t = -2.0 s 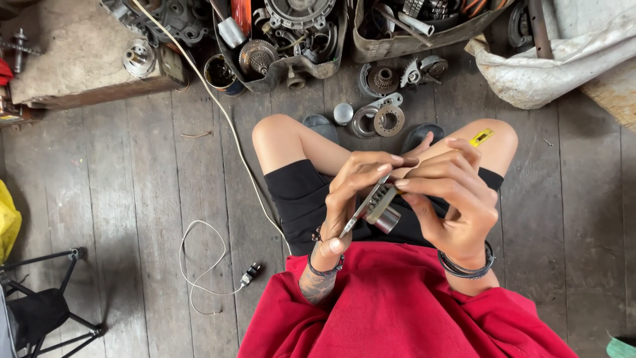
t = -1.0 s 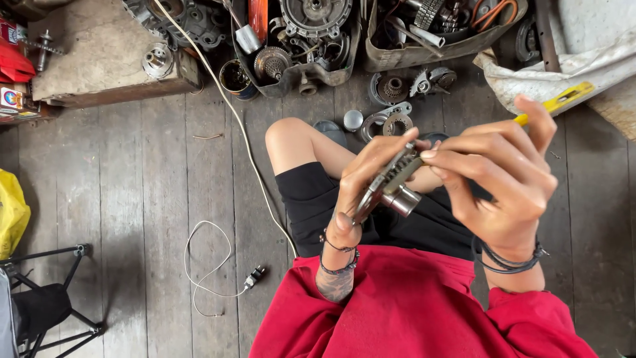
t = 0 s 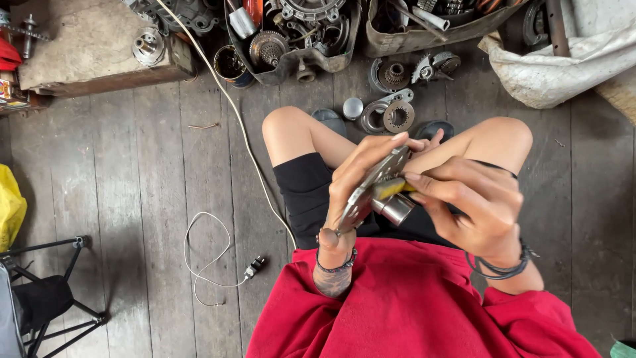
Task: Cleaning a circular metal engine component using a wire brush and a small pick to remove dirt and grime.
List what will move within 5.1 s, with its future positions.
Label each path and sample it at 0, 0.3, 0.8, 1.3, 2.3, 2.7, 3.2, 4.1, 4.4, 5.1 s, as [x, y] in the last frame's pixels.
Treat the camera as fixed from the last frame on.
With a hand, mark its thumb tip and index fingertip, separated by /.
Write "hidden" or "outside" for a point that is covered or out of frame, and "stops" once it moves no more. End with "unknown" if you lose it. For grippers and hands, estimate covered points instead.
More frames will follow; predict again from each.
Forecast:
round metal clutch plate with holes and hub: [374, 191] [337, 165] [352, 171] [339, 169] [389, 200] [360, 195] [355, 192] [395, 207] [387, 166] [418, 172]
yellow-handled wire brush: [422, 183] [402, 200] [396, 210] [468, 201] [487, 146] [433, 98] [409, 84] [499, 131] [457, 167] [475, 173]
left hand: [326, 234]/[410, 143] [299, 196]/[333, 103] [351, 237]/[337, 119] [315, 217]/[320, 110] [365, 211]/[430, 183] [311, 186]/[398, 177] [318, 191]/[397, 169] [369, 218]/[441, 189] [402, 187]/[388, 113] [432, 213]/[424, 162]
right hand: [415, 187]/[415, 181] [389, 195]/[386, 196] [383, 207]/[382, 206] [484, 197]/[469, 180] [511, 139]/[509, 76] [479, 130]/[487, 152] [499, 137]/[469, 164] [491, 136]/[460, 126] [425, 188]/[431, 159] [422, 193]/[443, 186]

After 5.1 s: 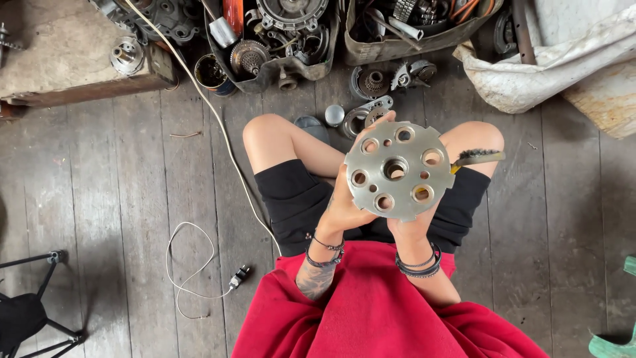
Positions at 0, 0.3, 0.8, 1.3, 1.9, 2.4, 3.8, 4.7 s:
round metal clutch plate with holes and hub: [396, 170] [375, 155] [368, 163] [372, 175] [347, 167] [353, 179] [344, 177] [328, 173]
yellow-handled wire brush: [450, 170] [445, 188] [398, 250] [390, 232] [383, 240] [400, 233] [385, 229] [379, 232]
left hand: [409, 208]/[400, 159] [373, 186]/[354, 150] [360, 172]/[349, 164] [368, 184]/[362, 171] [397, 145]/[373, 110] [390, 164]/[358, 122] [366, 189]/[343, 161] [339, 188]/[316, 161]
right hand: [401, 192]/[421, 184] [409, 197]/[422, 173] [405, 246]/[387, 251] [394, 233]/[378, 237] [388, 245]/[380, 235] [406, 239]/[407, 228] [388, 233]/[377, 211] [381, 239]/[370, 221]

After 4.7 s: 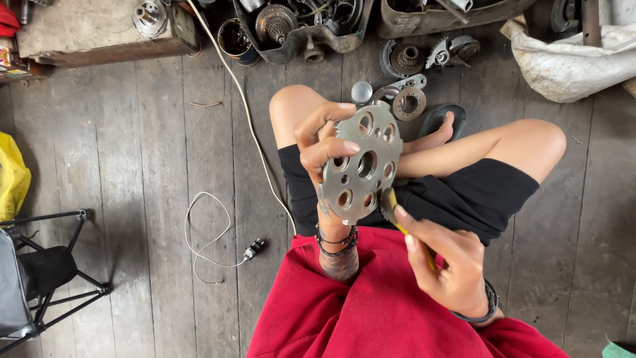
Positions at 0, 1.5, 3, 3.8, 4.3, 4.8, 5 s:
round metal clutch plate with holes and hub: [362, 164] [388, 173] [395, 206] [395, 207] [395, 208] [397, 188] [404, 188]
yellow-handled wire brush: [407, 229] [417, 208] [453, 177] [456, 174] [453, 174] [428, 196] [433, 190]
left hand: [373, 182]/[350, 151] [421, 179]/[399, 129] [409, 201]/[419, 142] [408, 206]/[422, 133] [409, 204]/[426, 134] [412, 184]/[417, 112] [425, 177]/[434, 118]
right hand: [409, 237]/[399, 217] [401, 206]/[409, 208] [435, 177]/[440, 174] [440, 174]/[444, 171] [437, 173]/[442, 171] [418, 190]/[424, 187] [424, 190]/[432, 191]

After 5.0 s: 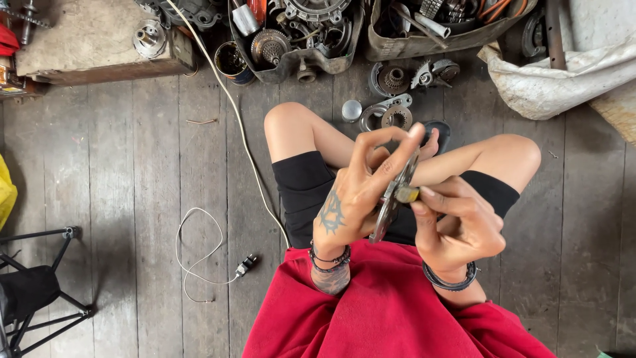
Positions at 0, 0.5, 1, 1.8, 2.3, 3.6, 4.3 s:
round metal clutch plate with holes and hub: [396, 196] [393, 200] [394, 200] [404, 202] [402, 194] [407, 187] [398, 214]
yellow-handled wire brush: [422, 199] [409, 219] [404, 222] [428, 208] [409, 218] [409, 217] [437, 208]
left hand: [415, 186]/[420, 131] [407, 187]/[426, 143] [410, 207]/[425, 151] [413, 199]/[437, 159] [418, 193]/[427, 145] [429, 182]/[431, 134] [421, 209]/[430, 162]
right hand: [414, 199]/[422, 199] [406, 211]/[417, 213] [397, 214]/[405, 214] [411, 205]/[419, 206] [398, 211]/[392, 207] [399, 213]/[400, 209] [426, 208]/[431, 207]

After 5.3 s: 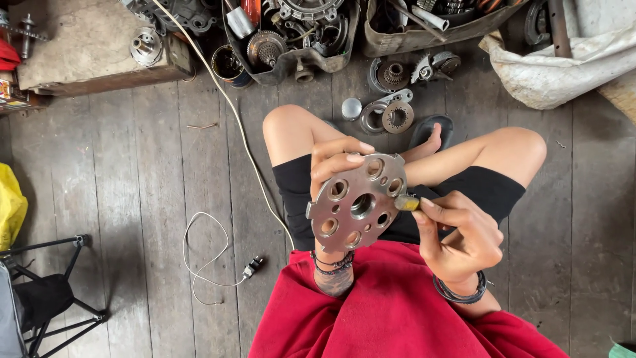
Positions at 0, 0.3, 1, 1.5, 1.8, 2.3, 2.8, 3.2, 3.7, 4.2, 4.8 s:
round metal clutch plate with holes and hub: [359, 203] [359, 198] [362, 201] [363, 203] [360, 188] [363, 175] [418, 162] [399, 169] [378, 169] [364, 181] [364, 192]
yellow-handled wire brush: [423, 208] [406, 218] [405, 201] [421, 190] [429, 176] [427, 213] [444, 211] [436, 215] [425, 222] [402, 240] [401, 226]
left hand: [350, 240]/[364, 157] [340, 240]/[364, 156] [352, 217]/[377, 159] [361, 218]/[372, 153] [347, 203]/[360, 134] [389, 198]/[372, 106] [345, 222]/[385, 97] [349, 162]/[405, 106] [334, 172]/[382, 115] [369, 222]/[385, 143] [367, 229]/[386, 159]
right hand: [418, 200]/[421, 199] [400, 208]/[400, 210] [401, 187]/[405, 188] [410, 185]/[413, 186] [428, 178]/[428, 168] [419, 221]/[401, 169] [434, 195]/[433, 158] [412, 207]/[420, 171] [430, 225]/[432, 196] [397, 238]/[398, 221] [395, 230]/[396, 218]

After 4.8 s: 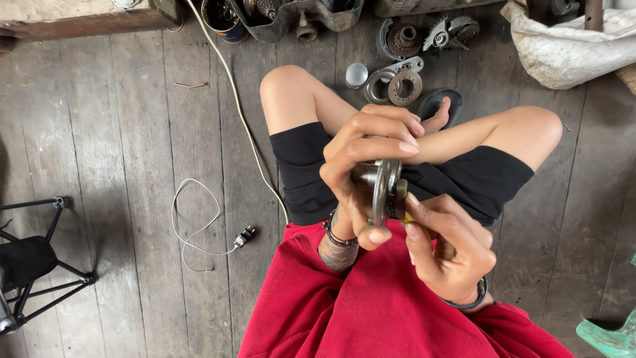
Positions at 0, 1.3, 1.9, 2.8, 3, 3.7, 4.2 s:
round metal clutch plate with holes and hub: [382, 189] [393, 173] [398, 172] [361, 170] [374, 185] [377, 181] [389, 187]
yellow-handled wire brush: [411, 220] [411, 227] [408, 230] [398, 235] [408, 224] [412, 223] [418, 231]
left hand: [384, 233]/[409, 151] [400, 155]/[429, 126] [404, 153]/[434, 130] [352, 195]/[368, 132] [369, 208]/[385, 141] [380, 213]/[385, 144] [398, 219]/[409, 150]
right hand: [404, 223]/[406, 211] [397, 217]/[397, 213] [395, 220]/[396, 218] [393, 227]/[392, 210] [398, 219]/[397, 201] [402, 217]/[402, 200] [409, 225]/[407, 207]

